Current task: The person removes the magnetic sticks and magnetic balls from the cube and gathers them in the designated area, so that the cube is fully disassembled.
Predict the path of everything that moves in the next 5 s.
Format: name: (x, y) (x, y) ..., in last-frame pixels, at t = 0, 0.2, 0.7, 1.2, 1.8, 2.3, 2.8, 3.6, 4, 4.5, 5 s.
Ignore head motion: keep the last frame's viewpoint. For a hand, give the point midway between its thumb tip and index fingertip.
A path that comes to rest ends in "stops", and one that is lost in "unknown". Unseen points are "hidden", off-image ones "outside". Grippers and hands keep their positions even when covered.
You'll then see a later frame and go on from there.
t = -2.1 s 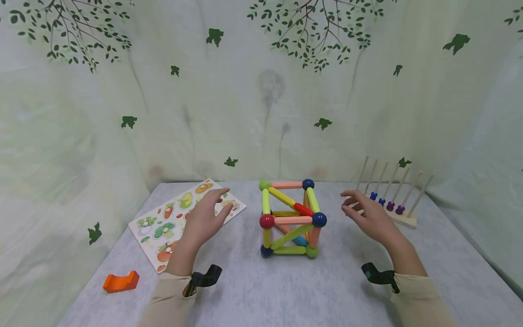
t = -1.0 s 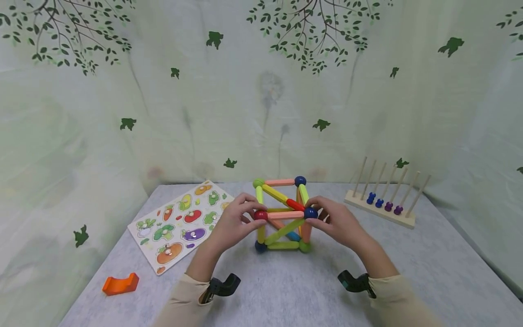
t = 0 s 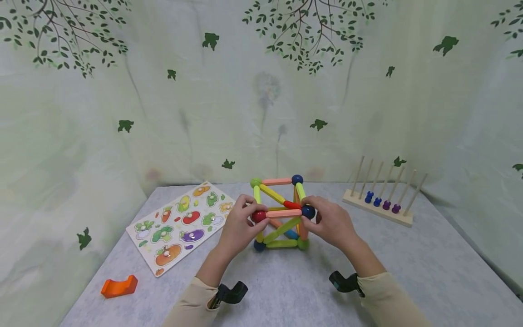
dark blue magnetic ball: (308, 212) (308, 212) (309, 212) (309, 212) (310, 212) (312, 212) (310, 212) (312, 209) (318, 209) (343, 204) (359, 214)
short red magnetic stick: (292, 205) (292, 205) (292, 205) (292, 205) (292, 205) (295, 208) (291, 208) (294, 209) (301, 211) (321, 208) (342, 224)
right hand: (293, 211) (293, 211) (294, 211) (295, 210) (299, 208) (297, 211) (292, 213) (293, 208) (301, 209) (324, 204) (341, 218)

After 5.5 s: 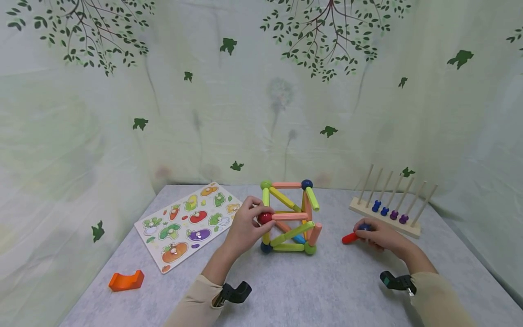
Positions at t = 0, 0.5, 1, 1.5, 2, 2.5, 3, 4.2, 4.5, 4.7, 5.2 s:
dark blue magnetic ball: (366, 228) (366, 228) (363, 230) (362, 231) (358, 225) (344, 214) (340, 214) stops
short red magnetic stick: (351, 238) (351, 238) (349, 238) (348, 238) (347, 239) (347, 239) (347, 239) (343, 242) (339, 253) (334, 263) (326, 279)
right hand: (346, 232) (347, 230) (345, 233) (346, 235) (343, 226) (334, 214) (335, 210) (331, 242) (327, 249) (322, 260) (313, 273)

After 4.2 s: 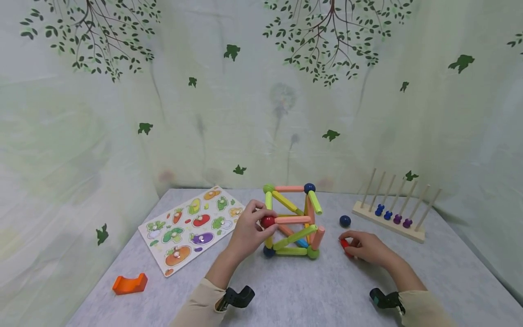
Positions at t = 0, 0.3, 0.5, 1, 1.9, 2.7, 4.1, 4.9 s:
short red magnetic stick: (346, 246) (342, 257) (337, 267) (330, 282) stops
long lime green magnetic stick: (315, 203) (315, 203) (315, 203) (315, 203) (315, 203) (321, 194) (371, 232) (387, 250)
right hand: (334, 246) (330, 253) (325, 264) (317, 276) (316, 202) (303, 193) (355, 222) (371, 237)

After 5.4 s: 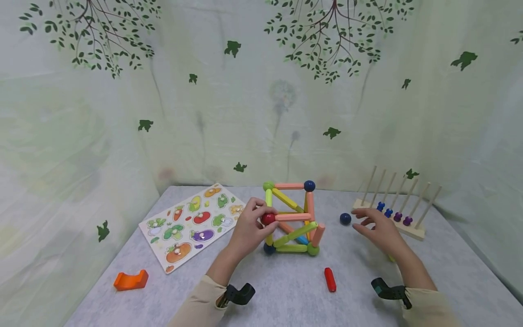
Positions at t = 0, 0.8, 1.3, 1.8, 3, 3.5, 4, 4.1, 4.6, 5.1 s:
long lime green magnetic stick: (388, 248) (389, 250) (389, 250) (389, 250) (389, 250) (391, 239) (397, 238) (398, 238) (402, 242) (406, 248)
long pink magnetic stick: (318, 235) (319, 234) (325, 237) (329, 239) (379, 247) (389, 248) (396, 247) stops
right hand: (343, 219) (305, 238) (306, 242) (310, 243) (364, 237) (372, 236) (383, 237) (383, 237) (358, 210) (303, 215)

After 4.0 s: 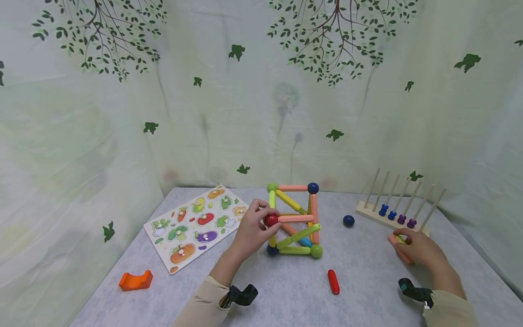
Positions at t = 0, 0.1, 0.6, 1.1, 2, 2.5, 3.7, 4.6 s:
long lime green magnetic stick: (400, 240) (401, 240) (406, 245) (413, 251) stops
long pink magnetic stick: (296, 218) (296, 218) (296, 218) (296, 218) (313, 212) (369, 218) (396, 251) (403, 253)
right hand: (386, 239) (387, 239) (361, 212) (306, 216) (312, 210) (357, 201) (378, 238) (377, 221)

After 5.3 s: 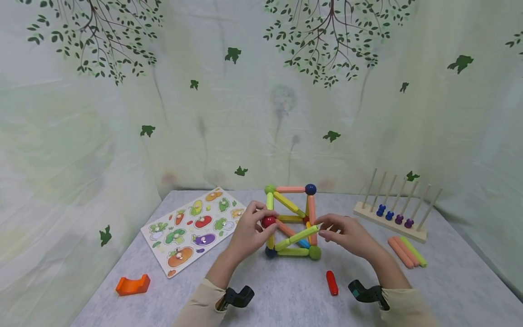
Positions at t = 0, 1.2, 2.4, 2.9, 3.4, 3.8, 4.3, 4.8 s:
long lime green magnetic stick: (304, 233) (315, 227) (389, 250) (395, 254) (402, 254) stops
right hand: (309, 229) (312, 220) (370, 238) (377, 242) (383, 239) (359, 227) (311, 230) (279, 251)

